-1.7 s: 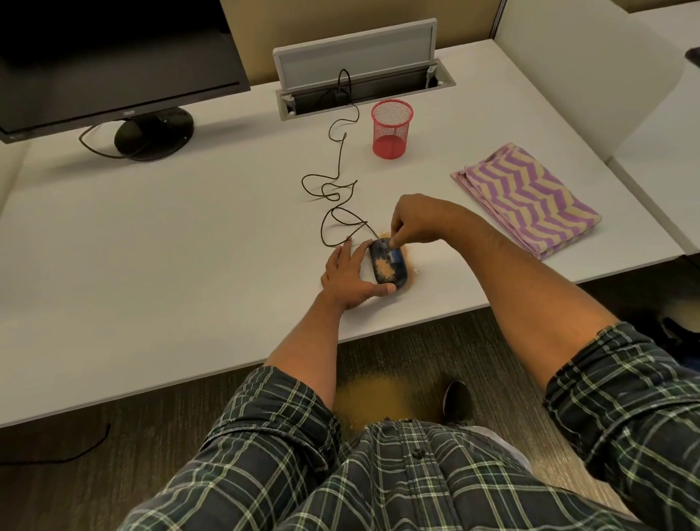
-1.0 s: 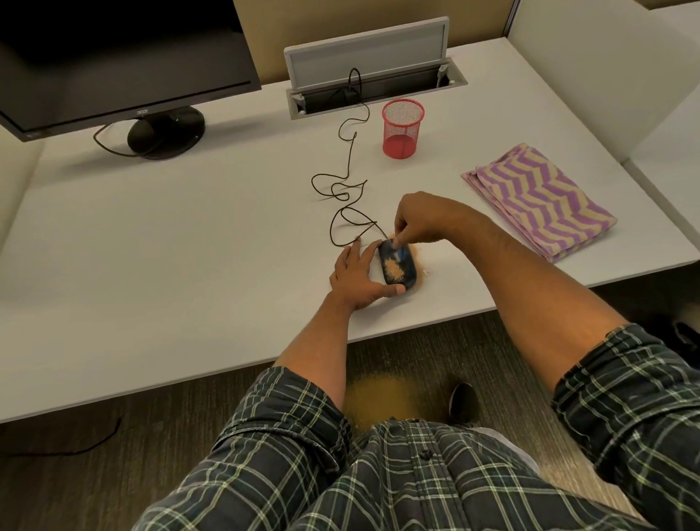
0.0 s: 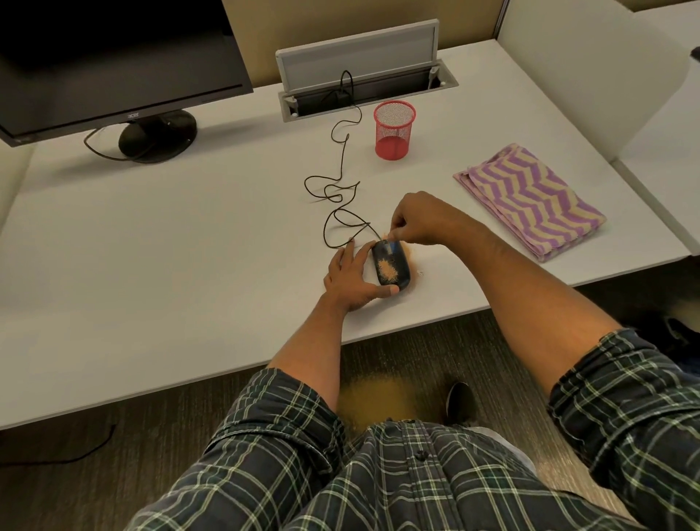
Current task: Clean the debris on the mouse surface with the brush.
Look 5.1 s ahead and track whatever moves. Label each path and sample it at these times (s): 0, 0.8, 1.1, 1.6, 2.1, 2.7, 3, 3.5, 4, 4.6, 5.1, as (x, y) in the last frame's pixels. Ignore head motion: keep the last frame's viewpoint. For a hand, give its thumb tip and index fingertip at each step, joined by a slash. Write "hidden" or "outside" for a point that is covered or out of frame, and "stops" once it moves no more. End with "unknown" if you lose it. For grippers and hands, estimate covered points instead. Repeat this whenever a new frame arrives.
small blue brush: (392, 243) (392, 243) (397, 254) (399, 245) (392, 237) (392, 245) (402, 254) (413, 255) (400, 252) (402, 262) (403, 258)
right hand: (392, 240)/(394, 237) (396, 239)/(398, 238) (398, 242)/(401, 241) (399, 239)/(400, 235) (390, 236)/(391, 233) (400, 241)/(399, 242) (411, 246)/(408, 248) (419, 248)/(416, 247) (407, 248)/(406, 249) (406, 262)/(403, 261) (408, 259)/(404, 258)

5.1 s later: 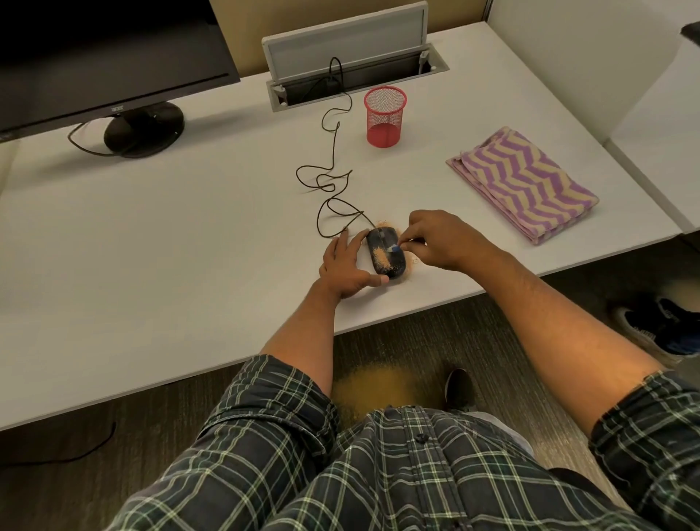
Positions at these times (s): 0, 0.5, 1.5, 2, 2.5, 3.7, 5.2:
small blue brush: (397, 245) (407, 259) (397, 246) (400, 245) (399, 269) (404, 247) (403, 262)
right hand: (402, 246)/(398, 245) (410, 250)/(407, 253) (402, 248)/(401, 250) (408, 249)/(407, 250) (407, 266)/(404, 267) (414, 253)/(411, 253) (409, 253)/(409, 253)

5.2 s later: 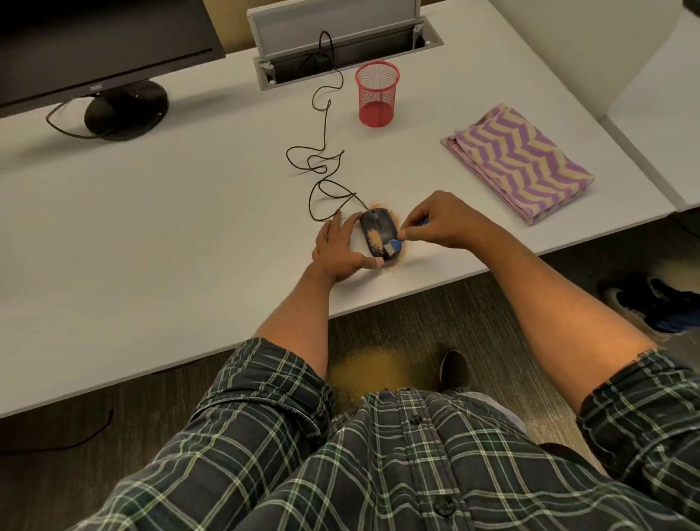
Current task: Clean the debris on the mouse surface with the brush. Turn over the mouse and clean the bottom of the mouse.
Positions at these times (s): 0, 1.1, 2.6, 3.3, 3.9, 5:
small blue brush: (397, 243) (404, 207) (399, 216) (393, 201) (357, 208) (376, 243)
left hand: (381, 264)/(358, 212) (382, 263)/(359, 213) (379, 263)/(357, 210) (387, 212)/(387, 198) (368, 212)/(361, 211) (368, 247)/(372, 242)
right hand: (403, 234)/(402, 235) (409, 201)/(409, 204) (404, 213)/(402, 212) (388, 200)/(385, 191) (392, 238)/(382, 199) (395, 251)/(384, 212)

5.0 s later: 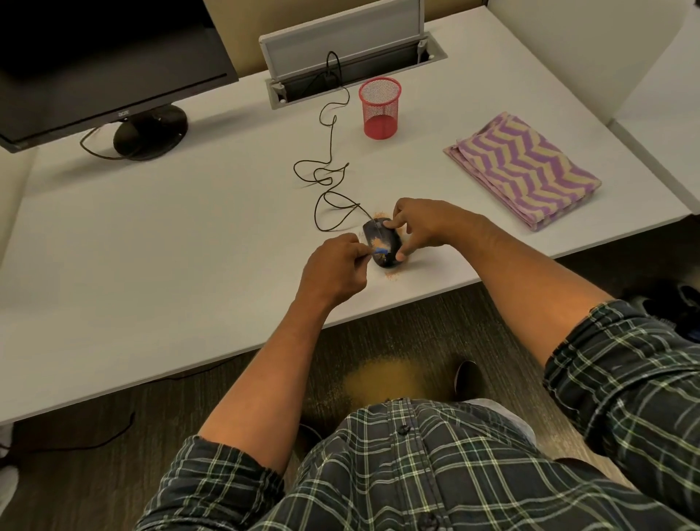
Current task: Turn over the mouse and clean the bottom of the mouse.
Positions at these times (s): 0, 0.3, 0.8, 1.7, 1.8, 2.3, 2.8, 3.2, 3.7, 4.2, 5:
small blue brush: (376, 251) (373, 249) (380, 246) (370, 256) (367, 240) (368, 243) (363, 235) (360, 235) (369, 230) (370, 246) (364, 230)
left hand: (368, 255)/(373, 250) (360, 249)/(368, 245) (368, 251)/(373, 243) (352, 253)/(357, 248) (349, 245)/(354, 238) (351, 245)/(356, 238) (345, 241)/(348, 234) (349, 241)/(352, 236) (358, 240)/(362, 234) (361, 247)/(365, 244) (353, 236)/(356, 229)

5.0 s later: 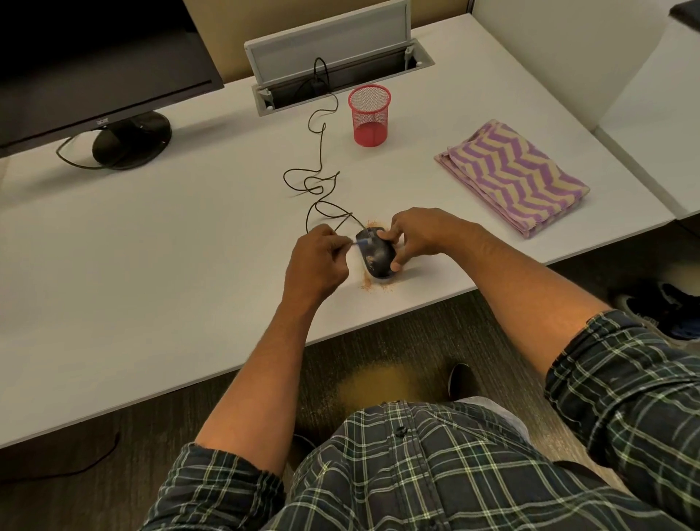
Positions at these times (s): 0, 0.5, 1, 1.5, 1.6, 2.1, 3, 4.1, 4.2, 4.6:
small blue brush: (358, 242) (367, 260) (367, 243) (358, 253) (351, 263) (354, 262) (366, 249) (359, 235) (366, 243) (348, 247)
left hand: (347, 248)/(350, 241) (351, 260)/(358, 256) (349, 248)/(358, 239) (343, 254)/(349, 248) (340, 260)/(346, 254) (342, 256)/(346, 252) (355, 247)/(358, 244) (348, 237)/(350, 232) (354, 243)/(357, 237) (334, 242)/(336, 237)

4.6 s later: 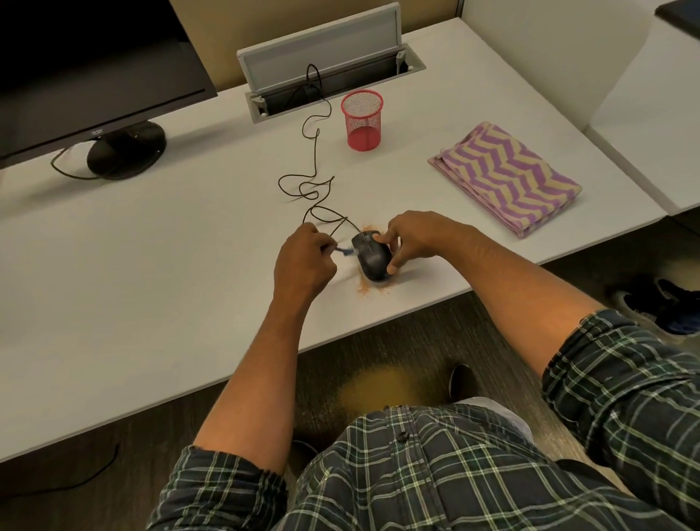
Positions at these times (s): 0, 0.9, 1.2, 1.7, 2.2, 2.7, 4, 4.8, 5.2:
small blue brush: (345, 251) (358, 239) (356, 256) (351, 240) (358, 245) (353, 242) (359, 250) (357, 245) (357, 250)
left hand: (330, 246)/(332, 241) (346, 242)/(348, 238) (338, 250)/(344, 247) (338, 242)/(341, 236) (344, 242)/(347, 237) (334, 243)/(337, 236) (340, 247)/(350, 242) (335, 246)/(347, 239) (334, 252)/(350, 246)

